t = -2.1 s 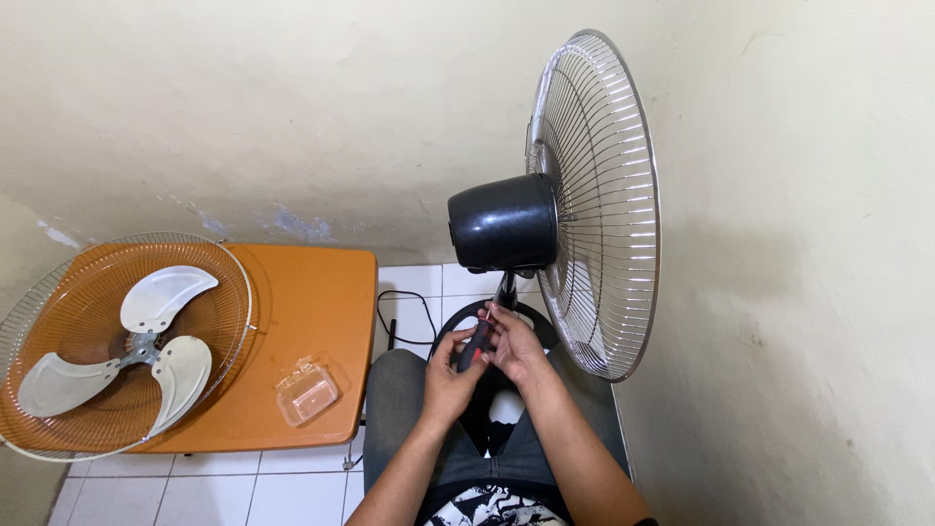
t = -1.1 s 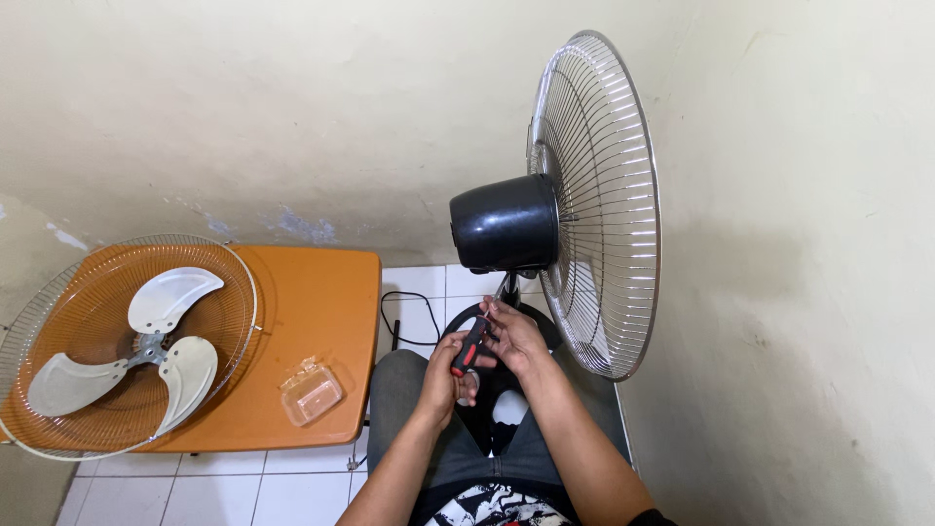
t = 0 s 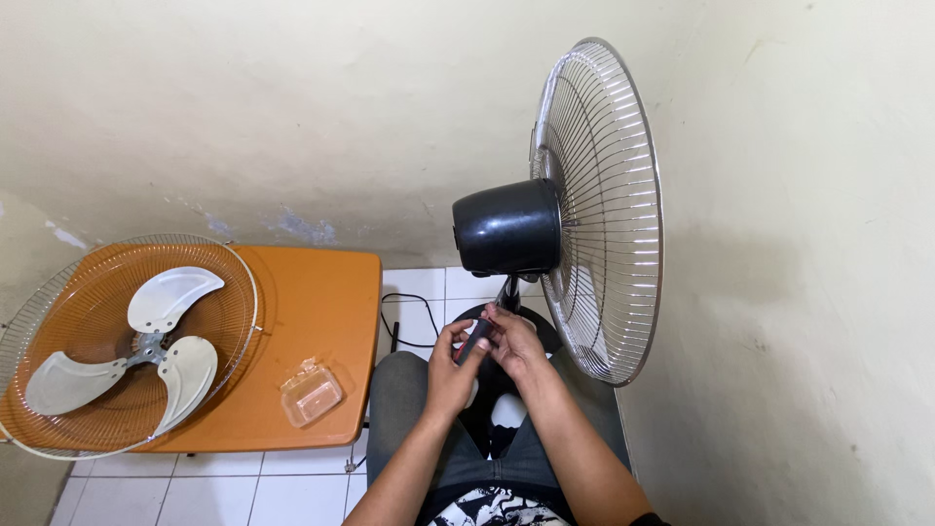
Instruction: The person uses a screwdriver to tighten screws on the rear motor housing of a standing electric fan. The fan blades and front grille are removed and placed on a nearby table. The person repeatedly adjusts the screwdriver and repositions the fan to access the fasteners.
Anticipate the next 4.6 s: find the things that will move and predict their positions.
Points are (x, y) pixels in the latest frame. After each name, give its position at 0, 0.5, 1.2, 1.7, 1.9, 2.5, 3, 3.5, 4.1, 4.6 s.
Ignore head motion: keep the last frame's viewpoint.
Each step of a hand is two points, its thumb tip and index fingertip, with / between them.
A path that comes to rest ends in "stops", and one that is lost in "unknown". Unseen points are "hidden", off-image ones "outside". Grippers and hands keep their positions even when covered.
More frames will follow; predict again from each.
left hand: (483, 341)/(472, 322) (485, 355)/(476, 329) (493, 347)/(478, 335) (462, 346)/(478, 344) (476, 350)/(470, 333) (467, 345)/(479, 333) (482, 353)/(468, 324) (477, 352)/(467, 328) (472, 347)/(465, 331) (469, 344)/(468, 329)

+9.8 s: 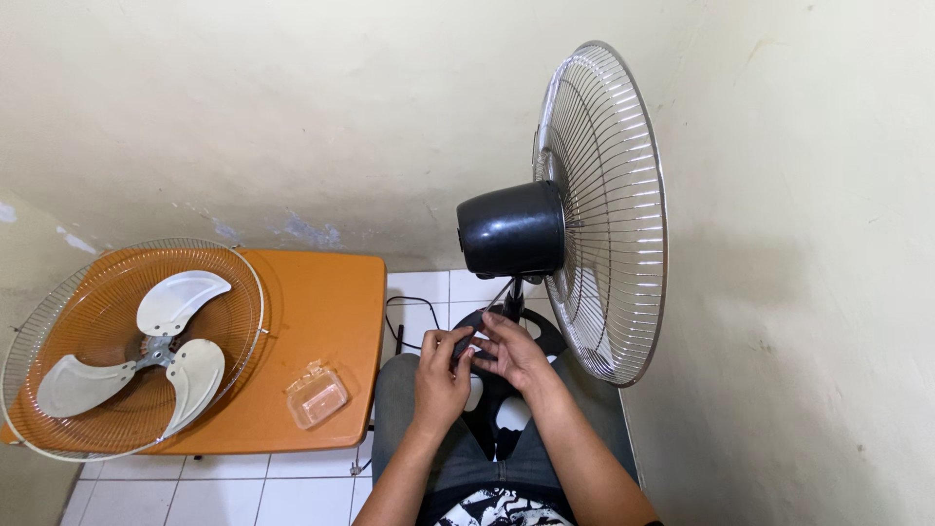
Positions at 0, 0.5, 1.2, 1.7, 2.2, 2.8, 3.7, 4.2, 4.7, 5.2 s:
left hand: (469, 352)/(468, 330) (471, 349)/(462, 332) (471, 345)/(461, 332) (465, 344)/(474, 345) (485, 353)/(467, 326) (476, 350)/(469, 331) (478, 350)/(475, 336) (488, 354)/(466, 324) (480, 351)/(473, 325) (479, 352)/(469, 330)

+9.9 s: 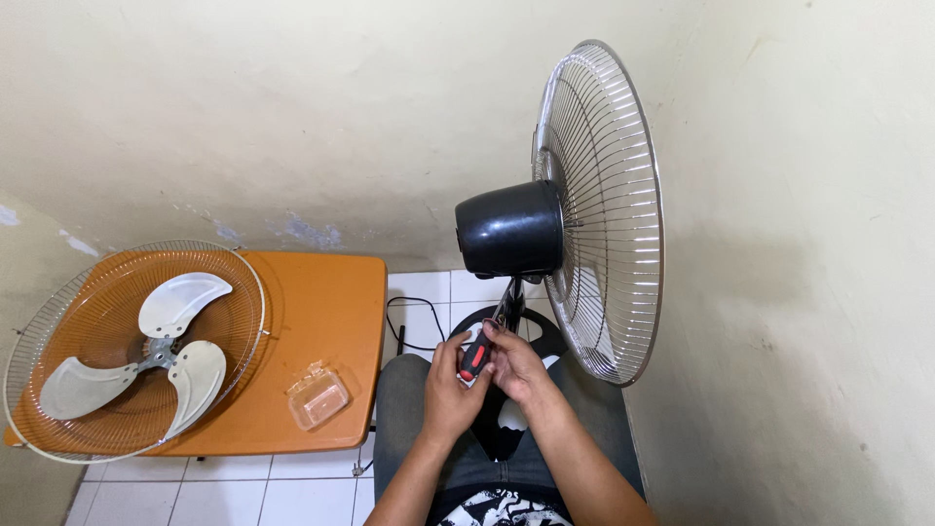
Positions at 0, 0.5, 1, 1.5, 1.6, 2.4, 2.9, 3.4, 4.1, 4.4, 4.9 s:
left hand: (490, 366)/(468, 333) (481, 365)/(472, 333) (487, 365)/(473, 339) (478, 358)/(466, 332) (482, 361)/(470, 332) (482, 358)/(461, 331) (479, 363)/(464, 333) (478, 364)/(468, 337) (478, 365)/(463, 335) (470, 355)/(466, 338) (465, 355)/(463, 337)

